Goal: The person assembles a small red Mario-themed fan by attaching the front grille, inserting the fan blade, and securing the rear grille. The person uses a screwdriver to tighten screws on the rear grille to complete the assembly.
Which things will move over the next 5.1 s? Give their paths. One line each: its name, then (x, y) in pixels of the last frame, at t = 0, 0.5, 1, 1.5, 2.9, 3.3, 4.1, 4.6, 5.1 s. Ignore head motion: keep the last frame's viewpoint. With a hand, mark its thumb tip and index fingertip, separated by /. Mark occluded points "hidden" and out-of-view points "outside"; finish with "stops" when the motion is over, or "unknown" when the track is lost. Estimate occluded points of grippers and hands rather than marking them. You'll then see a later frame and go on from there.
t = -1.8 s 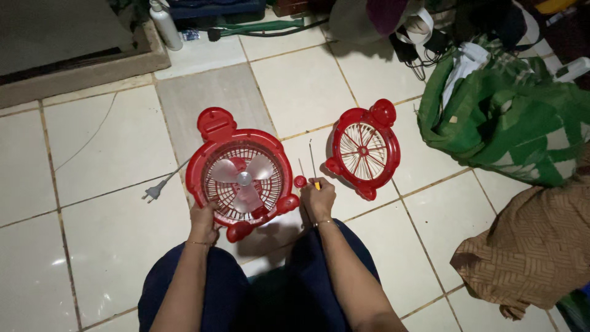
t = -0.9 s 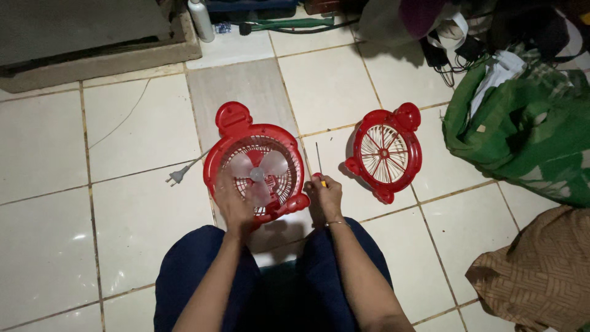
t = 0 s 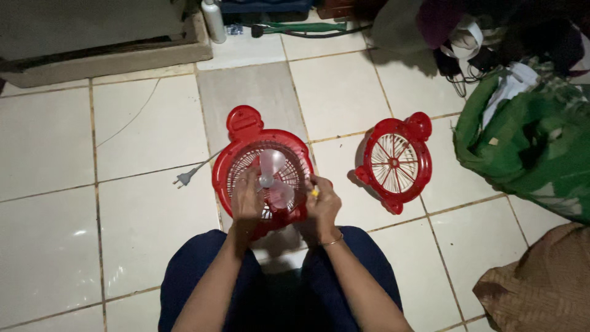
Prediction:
red fan body with translucent blades and cord: (263, 180) (262, 181) (270, 177) (274, 176) (275, 174) (275, 175) (278, 172) (272, 173) (270, 171)
yellow-handled screwdriver: (313, 186) (288, 193) (294, 184) (290, 181) (277, 183) (253, 217) (252, 222) (262, 208) (331, 177)
left hand: (259, 188)/(257, 168) (245, 194)/(227, 165) (248, 201)/(249, 196) (255, 206)/(257, 200) (224, 183)/(249, 179) (233, 188)/(239, 181) (208, 177)/(198, 159) (228, 174)/(233, 179) (242, 199)/(233, 185)
right hand: (308, 183)/(311, 177) (289, 200)/(286, 192) (299, 192)/(297, 180) (293, 186)/(290, 177) (273, 183)/(288, 171) (236, 219)/(259, 209) (256, 219)/(266, 214) (256, 211)/(263, 205) (331, 179)/(329, 183)

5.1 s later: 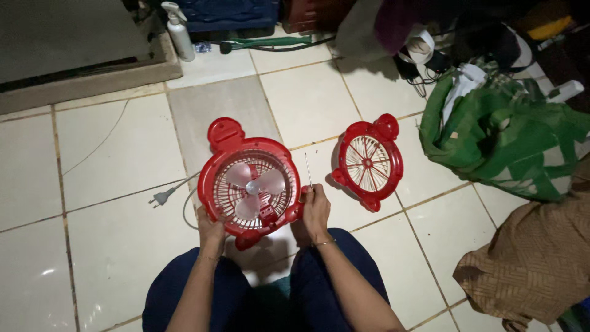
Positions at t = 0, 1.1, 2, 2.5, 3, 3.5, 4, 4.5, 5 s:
yellow-handled screwdriver: (310, 185) (334, 175) (278, 192) (284, 187) (285, 188) (280, 188) (264, 190) (283, 190) (287, 195)
left hand: (225, 216)/(214, 203) (236, 216)/(224, 200) (259, 204)/(243, 183) (255, 193)/(255, 177) (261, 194)/(254, 176) (256, 200)/(252, 175) (224, 209)/(212, 194) (238, 217)/(221, 198) (239, 221)/(235, 205)
right hand: (310, 188)/(308, 191) (334, 185)/(341, 174) (281, 189)/(281, 180) (284, 190)/(285, 179) (283, 190)/(286, 186) (276, 192)/(278, 183) (263, 194)/(265, 193) (284, 192)/(288, 176) (288, 198)/(286, 193)

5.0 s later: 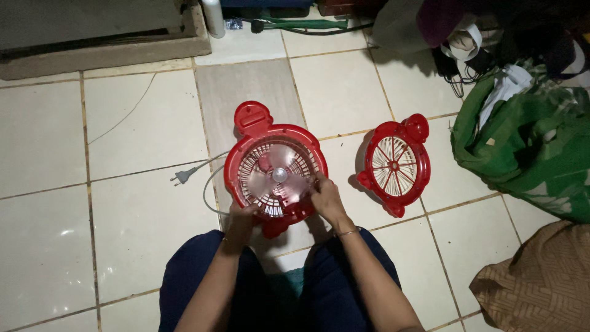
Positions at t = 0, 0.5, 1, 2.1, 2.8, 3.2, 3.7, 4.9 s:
yellow-handled screwdriver: (311, 184) (317, 180) (299, 182) (299, 184) (299, 178) stops
left hand: (260, 206)/(256, 189) (254, 205)/(251, 189) (255, 202)/(254, 190) (288, 195)/(263, 174) (296, 203)/(270, 174) (290, 213)/(266, 177) (292, 208)/(274, 181) (285, 207)/(271, 176)
right hand: (312, 188)/(310, 182) (315, 185)/(317, 179) (304, 190)/(303, 183) (307, 189)/(305, 181) (310, 187)/(309, 180) (296, 183)/(302, 180) (292, 175)/(300, 170) (302, 173)/(311, 168)

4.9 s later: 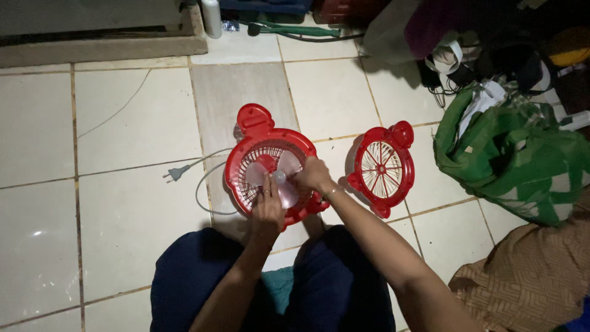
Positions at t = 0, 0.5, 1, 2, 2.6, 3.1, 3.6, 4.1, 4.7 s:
yellow-handled screwdriver: (295, 177) (278, 182) (295, 175) (289, 177) (294, 176) (293, 177) (286, 179) hidden hidden
left hand: (280, 207)/(268, 176) (250, 193)/(237, 189) (258, 206)/(252, 199) (263, 211)/(259, 202) (262, 211)/(259, 201) (255, 206)/(245, 190) (287, 203)/(267, 178) (277, 207)/(262, 178) (275, 206)/(261, 180)
right hand: (296, 175)/(306, 170) (291, 184)/(289, 185) (299, 174)/(300, 174) (291, 176)/(296, 172) (294, 174)/(305, 165) (299, 176)/(297, 171) (294, 178)/(296, 180) (275, 177)/(280, 173) (283, 180)/(284, 181)

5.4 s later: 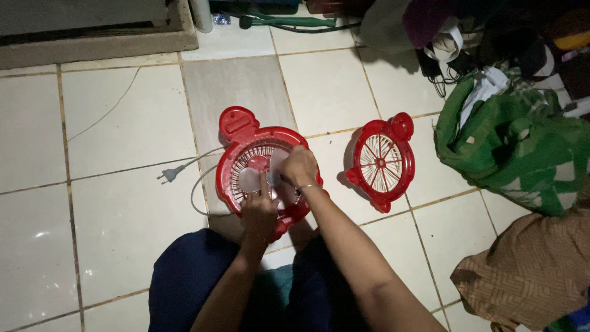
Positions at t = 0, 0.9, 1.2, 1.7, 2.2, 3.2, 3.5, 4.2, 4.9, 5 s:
red fan body with translucent blades and cord: (267, 175) (267, 176) (274, 172) (281, 168) stops
yellow-handled screwdriver: (283, 175) (288, 188) (289, 185) (296, 182) (297, 180) hidden hidden hidden hidden hidden
left hand: (278, 200)/(260, 172) (242, 199)/(239, 189) (262, 216)/(261, 214) (261, 205)/(257, 206) (259, 202)/(253, 191) (260, 202)/(259, 198) (261, 203)/(263, 202) (267, 204)/(231, 191) (262, 206)/(232, 189) (261, 207)/(232, 191)
right hand: (280, 163)/(293, 158) (288, 194)/(287, 186) (291, 193)/(289, 186) (299, 191)/(295, 182) (300, 188)/(295, 177) (276, 177)/(278, 178) (274, 171)/(276, 174) (274, 177)/(274, 172) (269, 167)/(270, 171) (272, 163)/(273, 167)

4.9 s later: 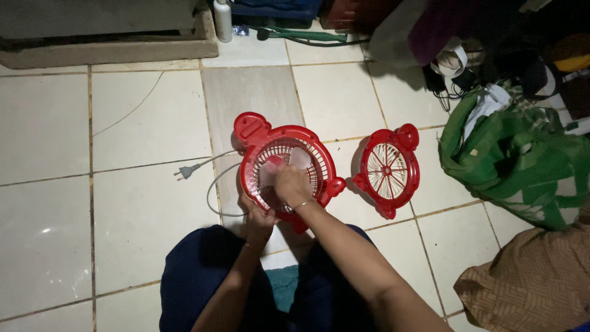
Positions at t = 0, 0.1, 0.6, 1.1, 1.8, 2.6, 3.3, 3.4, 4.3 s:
yellow-handled screwdriver: hidden hidden hidden hidden hidden (310, 178) (338, 197) (341, 198) (333, 197)
left hand: (271, 209)/(243, 191) (271, 210)/(242, 193) (272, 207)/(241, 188) (272, 205)/(247, 178) (271, 201)/(249, 172) (263, 193)/(250, 163) (289, 221)/(287, 223) (288, 219)/(286, 222) (275, 212)/(275, 209)
right hand: (281, 171)/(281, 175) (283, 168)/(284, 171) (291, 176)/(299, 170) (292, 183)/(294, 183) (287, 171)/(298, 171) (311, 180)/(310, 180) (340, 205)/(338, 198) (340, 206)/(338, 198) (333, 202)/(330, 195)

